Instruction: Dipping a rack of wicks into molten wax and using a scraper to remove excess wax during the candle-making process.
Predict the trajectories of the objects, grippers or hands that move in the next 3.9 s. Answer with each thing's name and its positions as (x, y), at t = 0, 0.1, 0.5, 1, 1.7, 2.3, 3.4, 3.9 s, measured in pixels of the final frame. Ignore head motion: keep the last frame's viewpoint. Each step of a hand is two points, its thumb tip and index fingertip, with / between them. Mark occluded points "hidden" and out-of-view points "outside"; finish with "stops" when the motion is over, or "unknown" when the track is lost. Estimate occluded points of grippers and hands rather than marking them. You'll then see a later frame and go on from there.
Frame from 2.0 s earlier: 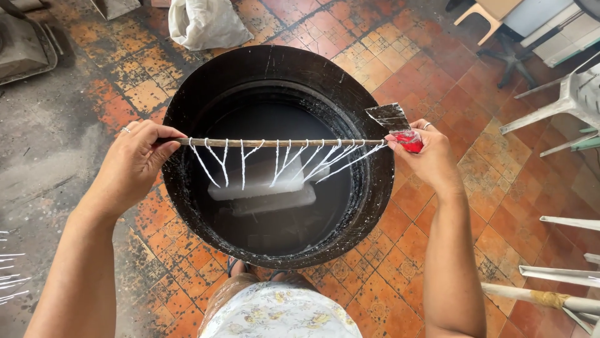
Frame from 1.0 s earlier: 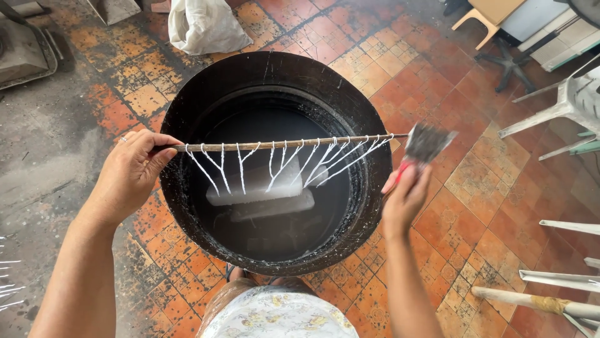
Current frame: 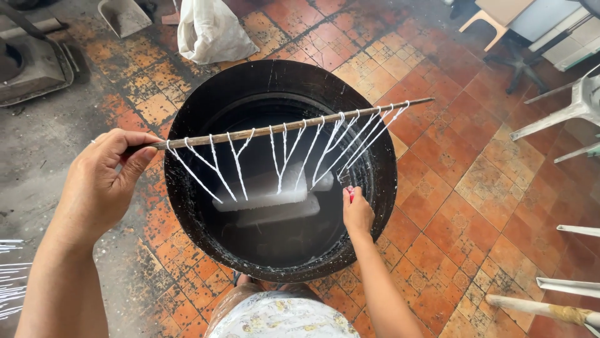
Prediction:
wooden rod with waxed wicks: (291, 126) (291, 120) (285, 116) (291, 110) (293, 124) (296, 125) (290, 138) (286, 143)
red-handled metal scraper: (348, 189) (346, 186) (346, 184) (321, 190) (333, 165) (316, 224) (375, 132) (375, 134)
left hand: (152, 150)/(157, 143) (149, 147)/(154, 142) (147, 149)/(152, 143) (146, 149)/(151, 144) (154, 164)/(160, 159) (155, 164)/(162, 158) (164, 172)/(170, 168) (163, 177)/(170, 172)
right hand: (347, 191)/(352, 199) (344, 192)/(350, 200) (343, 191)/(344, 196) (321, 195)/(327, 202) (332, 175)/(335, 182) (313, 232)/(325, 235) (352, 140)/(347, 141) (357, 141)/(354, 145)

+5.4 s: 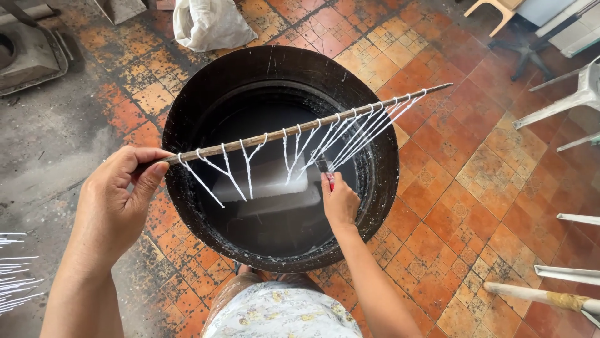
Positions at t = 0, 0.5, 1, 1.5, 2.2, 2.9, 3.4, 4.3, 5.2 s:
wooden rod with waxed wicks: (305, 127) (310, 115) (304, 115) (314, 117) (312, 117) (317, 114) (316, 113) (322, 106) (355, 121)
red-handled metal scraper: (327, 173) (316, 200) (333, 172) (304, 186) (313, 181) (296, 218) (303, 175) (288, 224) (280, 205)
left hand: (162, 165)/(170, 160) (162, 161)/(169, 158) (168, 160)/(177, 156) (173, 161)/(180, 158) (175, 161)/(184, 158) (181, 158)/(189, 157) (187, 161)/(195, 158) (199, 153)/(207, 153) (234, 160)/(240, 160)
right hand: (324, 176)/(330, 187) (316, 203)/(326, 210) (329, 181)/(326, 185) (303, 193)/(310, 202) (308, 191)/(311, 192) (295, 222)/(307, 225) (294, 180)/(299, 180) (289, 233)/(301, 230) (279, 213)/(291, 213)

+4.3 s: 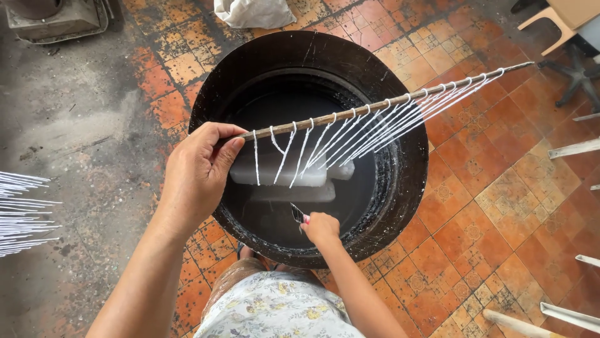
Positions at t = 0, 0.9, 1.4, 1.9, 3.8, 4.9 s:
wooden rod with waxed wicks: (375, 106) (402, 124) (386, 102) (203, 63) outside outside
red-handled metal scraper: (302, 217) (298, 197) (331, 220) (265, 194) outside outside
left hand: (239, 136)/(245, 136) (273, 149)/(278, 149) (230, 143)/(234, 138) outside outside outside
right hand: (302, 227)/(314, 225) (296, 205)/(308, 206) (338, 242)/(345, 231) (255, 207)/(267, 210) outside outside

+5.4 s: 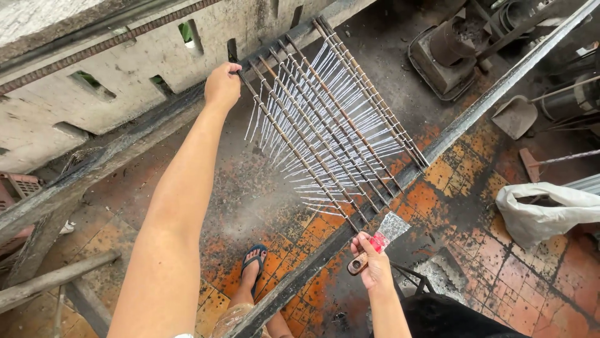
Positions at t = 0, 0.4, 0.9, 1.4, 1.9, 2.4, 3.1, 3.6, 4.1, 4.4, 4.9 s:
red-handled metal scraper: (378, 242) (378, 242) (377, 240) (377, 241) (321, 246) (351, 265) outside outside outside outside outside
left hand: (229, 77)/(239, 70) (227, 74)/(239, 66) (228, 76)/(240, 64) (228, 78)/(236, 66) (308, 274)/(319, 241) (340, 290)/(343, 270) outside outside outside outside outside
right hand: (359, 237)/(362, 234) (360, 234)/(363, 234) (360, 232)/(363, 235) (359, 233)/(363, 236) (314, 245)/(295, 242) (359, 327)/(355, 314) outside outside outside outside outside

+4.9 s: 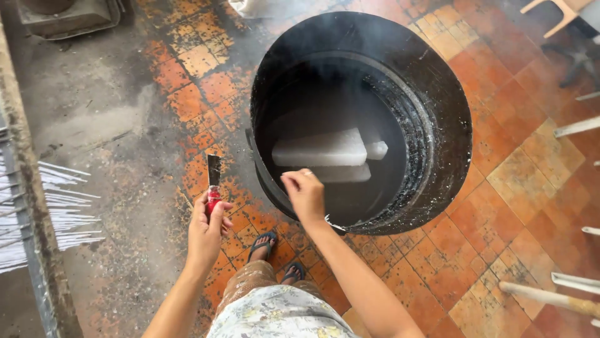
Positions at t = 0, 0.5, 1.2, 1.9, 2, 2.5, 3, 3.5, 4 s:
red-handled metal scraper: (214, 191) (265, 163) (271, 161) (354, 199) (366, 186) (366, 192) (328, 165) (329, 154) (345, 156)
left hand: (219, 204)/(214, 193) (266, 173)/(264, 157) (274, 168)/(273, 153) (359, 203)/(367, 183) (358, 195)/(367, 177) (361, 195)/(366, 181) (332, 168)/(329, 160) (333, 158)/(329, 149) (354, 164)/(350, 161)
right hand: (283, 177)/(283, 179) (308, 212)/(311, 212) (382, 211)/(379, 206) (425, 180)/(389, 178) (429, 182)/(395, 182) (418, 184)/(404, 174) (355, 231)/(355, 221) (365, 213)/(378, 183) (374, 208)/(374, 211)

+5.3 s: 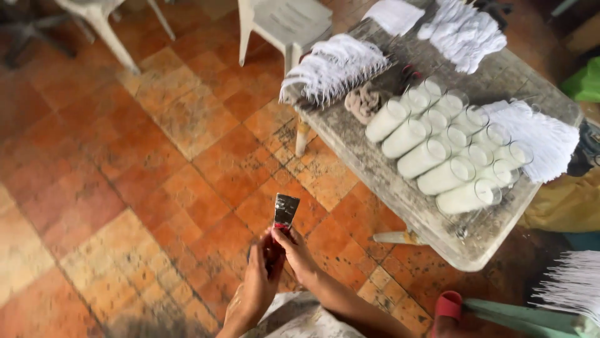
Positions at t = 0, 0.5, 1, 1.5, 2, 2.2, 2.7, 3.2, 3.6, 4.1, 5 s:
red-handled metal scraper: (281, 225) (348, 125) (360, 112) stops
bunch of rods with unwaxed wicks: (342, 83) (342, 83) (342, 83) (342, 83) (342, 83) (342, 83) (342, 83) (357, 71) (349, 79) (347, 90) (359, 35)
left hand: (281, 258)/(268, 233) (228, 128)/(226, 118) (279, 27)/(281, 21) (323, 6)/(338, 10) (368, 44)/(374, 46) (392, 52)/(394, 54) (399, 57)/(399, 57) (406, 39)/(404, 39) (399, 47)/(400, 51) (398, 59)/(397, 61) outside
right hand: (273, 230)/(271, 231) (339, 119)/(348, 121) (354, 94)/(370, 102) (333, 21)/(333, 33) (321, 100)/(320, 117) (310, 107)/(306, 120) (311, 114)/(305, 120) (314, 89)/(309, 91) (309, 94)/(305, 107) (310, 111)/(307, 118) (312, 52)/(314, 54)

